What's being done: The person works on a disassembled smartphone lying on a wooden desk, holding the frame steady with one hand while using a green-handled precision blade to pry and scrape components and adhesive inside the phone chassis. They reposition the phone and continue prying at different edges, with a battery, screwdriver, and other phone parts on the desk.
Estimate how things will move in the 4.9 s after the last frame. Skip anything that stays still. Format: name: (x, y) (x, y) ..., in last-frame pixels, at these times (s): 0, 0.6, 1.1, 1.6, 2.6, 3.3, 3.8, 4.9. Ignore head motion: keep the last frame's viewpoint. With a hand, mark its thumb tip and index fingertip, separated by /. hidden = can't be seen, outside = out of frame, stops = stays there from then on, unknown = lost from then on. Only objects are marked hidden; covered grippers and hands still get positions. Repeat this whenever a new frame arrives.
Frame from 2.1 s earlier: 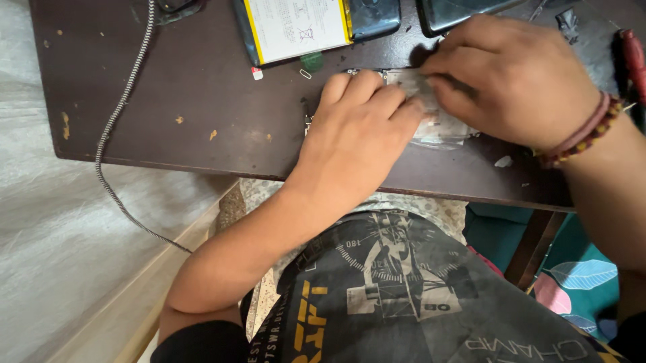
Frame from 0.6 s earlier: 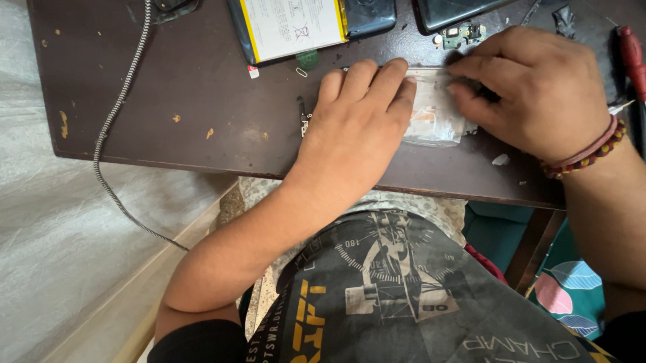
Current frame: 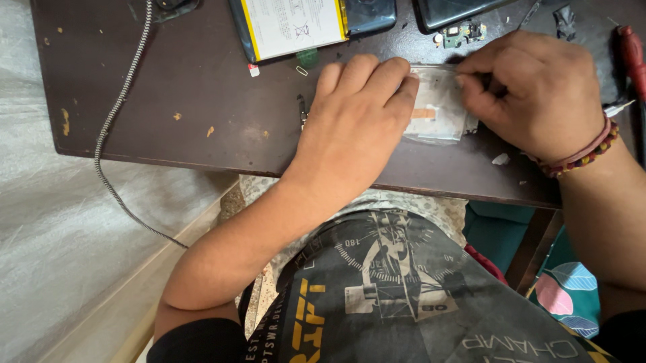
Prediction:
clear plastic bag: (436, 105) (440, 104) (438, 101) (446, 118) (501, 31) stops
green-handled precision blade: (609, 111) (609, 111) (609, 111) (609, 111) (609, 111) (609, 111) (609, 111) (557, 143)
left hand: (399, 115)/(408, 82) (408, 108)/(422, 97) (399, 95)/(428, 69) (417, 107)/(433, 59) (393, 150)/(413, 104) (392, 160)/(394, 130) (384, 156)/(379, 133) (394, 158)/(404, 128)
right hand: (465, 78)/(476, 75) (464, 85)/(476, 71) (446, 116)/(450, 78) (462, 125)/(464, 108) (565, 92)/(573, 75) (437, 152)/(427, 137) (423, 150)/(405, 133) (576, 145)/(562, 124)

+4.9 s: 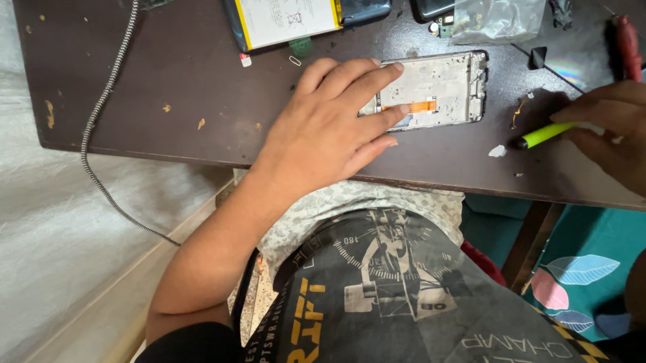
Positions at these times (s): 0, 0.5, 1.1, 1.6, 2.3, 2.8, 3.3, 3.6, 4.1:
green-handled precision blade: (557, 130) (631, 107) (507, 127) (495, 130) (497, 120) (490, 119) (497, 119) (496, 119) (501, 121)
left hand: (390, 145)/(401, 113) (391, 142)/(397, 114) (391, 144)/(407, 100) stops
right hand: (576, 134)/(562, 112) (581, 135)/(588, 116) (452, 140)/(463, 126) (446, 144)/(456, 130) (445, 132)/(460, 119) (442, 134)/(451, 119) (447, 132)/(460, 117) (448, 134)/(455, 119) (450, 132)/(461, 117)

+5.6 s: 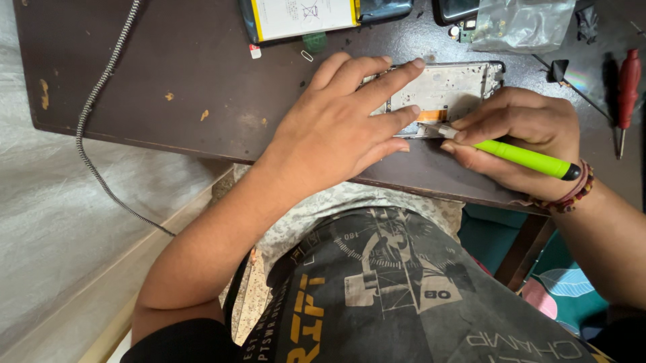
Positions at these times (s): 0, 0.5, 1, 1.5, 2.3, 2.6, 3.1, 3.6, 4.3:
disassembled smartphone chassis: (425, 101) (429, 103) (430, 105) (430, 108) (425, 105) (422, 107) (412, 106) (401, 103) (399, 107)
green-handled precision blade: (509, 153) (512, 155) (514, 154) (521, 156) (512, 160) (541, 166) (424, 178) (399, 170) (424, 167)
left hand: (400, 153)/(410, 115) (405, 156)/(414, 116) (406, 157)/(415, 119) (404, 160)/(416, 120) (400, 159)/(411, 121) (396, 160)/(406, 121) (389, 161)/(389, 128) (388, 160)/(385, 130) (384, 160)/(377, 138)
right hand: (457, 152)/(465, 138) (460, 155)/(465, 141) (464, 157)/(466, 142) (466, 158)/(476, 145) (459, 158)/(470, 144) (473, 147)/(485, 137) (414, 147)/(419, 132) (402, 142)/(409, 122) (408, 150)/(419, 124)

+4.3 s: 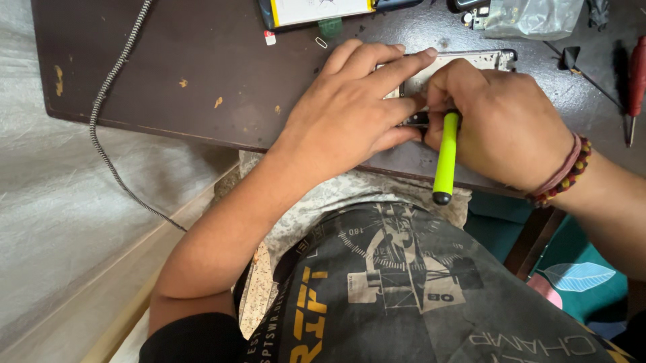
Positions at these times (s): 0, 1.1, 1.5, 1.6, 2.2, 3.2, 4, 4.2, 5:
disassembled smartphone chassis: (424, 85) (439, 86) (434, 84) (434, 84) (432, 88) (440, 85) stops
green-handled precision blade: (448, 144) (466, 151) (441, 148) (437, 150) (581, 131) (530, 129) (525, 124) stops
left hand: (408, 138)/(401, 117) (414, 140)/(425, 102) (413, 139)/(407, 111) (413, 139)/(404, 112) (410, 140)/(418, 103) stops
right hand: (431, 128)/(444, 100) (432, 127)/(445, 115) (433, 119)/(444, 109) (431, 122)/(442, 110) (491, 107)/(487, 104) (467, 128)/(485, 115) (469, 133)/(480, 119) stops

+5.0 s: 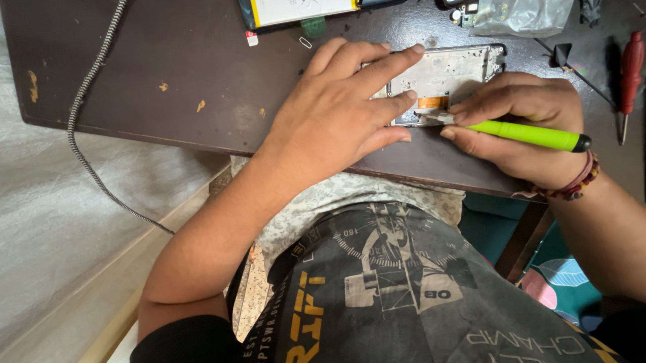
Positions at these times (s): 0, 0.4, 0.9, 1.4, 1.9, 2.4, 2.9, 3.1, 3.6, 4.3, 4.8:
disassembled smartphone chassis: (426, 87) (425, 89) (425, 91) (418, 95) (419, 96) (418, 95) (421, 94) (423, 93) (425, 99) (439, 121) (437, 125)
green-handled precision blade: (511, 132) (507, 133) (518, 131) (487, 170) (440, 174) (438, 170) (581, 184) (552, 201) (583, 248) (588, 218) (512, 182)
left hand: (399, 141)/(405, 103) (401, 141)/(406, 105) (399, 144)/(405, 105) (394, 150)/(403, 104) (395, 142)/(409, 78) (393, 143)/(407, 78) (396, 149)/(399, 99) (399, 149)/(401, 99) (404, 152)/(401, 104) (421, 187)/(409, 130) (408, 226)/(414, 158)
right hand: (454, 137)/(464, 122) (453, 141)/(460, 126) (460, 135)/(472, 122) (465, 136)/(439, 128) (445, 144)/(425, 137) (443, 140)/(428, 135) (498, 132)/(504, 122) (496, 163)/(507, 158) (513, 200)/(517, 192) (542, 199)/(548, 187) (480, 171)/(486, 136)

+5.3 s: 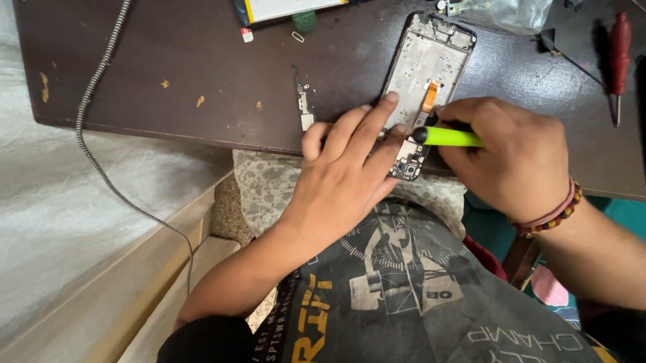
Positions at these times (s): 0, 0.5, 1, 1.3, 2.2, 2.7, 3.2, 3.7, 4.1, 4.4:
green-handled precision blade: (462, 139) (412, 137) (420, 140) (431, 153) (562, 95) (442, 124) (421, 117) (488, 86) (540, 96) (531, 144)
left hand: (393, 186)/(399, 135) (389, 180)/(402, 138) (389, 183)/(412, 125) (402, 179)/(413, 111) (411, 181)/(423, 108) (411, 179)/(404, 132) (407, 179)/(411, 120) (408, 180)/(419, 106) (411, 179)/(424, 105) (419, 193)/(424, 118)
right hand: (446, 137)/(451, 116) (427, 134)/(430, 119) (423, 142)/(433, 117) (423, 159)/(441, 136) (526, 105)/(512, 104) (426, 126)/(429, 80) (424, 123)/(432, 93) (456, 99)/(476, 62) (483, 114)/(495, 92) (480, 152)/(480, 134)

